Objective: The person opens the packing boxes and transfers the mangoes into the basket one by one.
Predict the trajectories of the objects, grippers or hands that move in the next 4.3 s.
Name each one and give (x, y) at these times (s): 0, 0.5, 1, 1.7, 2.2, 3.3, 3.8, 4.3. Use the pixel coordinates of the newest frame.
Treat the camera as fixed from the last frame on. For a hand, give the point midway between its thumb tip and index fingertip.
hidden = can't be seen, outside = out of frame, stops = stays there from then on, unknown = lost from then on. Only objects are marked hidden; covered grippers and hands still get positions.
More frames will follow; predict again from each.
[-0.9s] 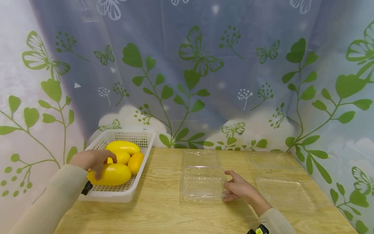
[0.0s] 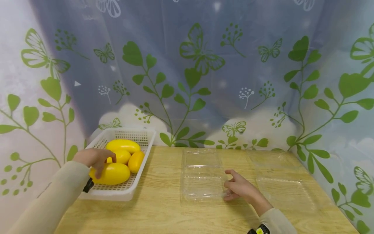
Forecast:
left hand: (111, 167) (112, 168) (112, 167) (115, 167) (117, 168) (119, 168) (120, 166) unknown

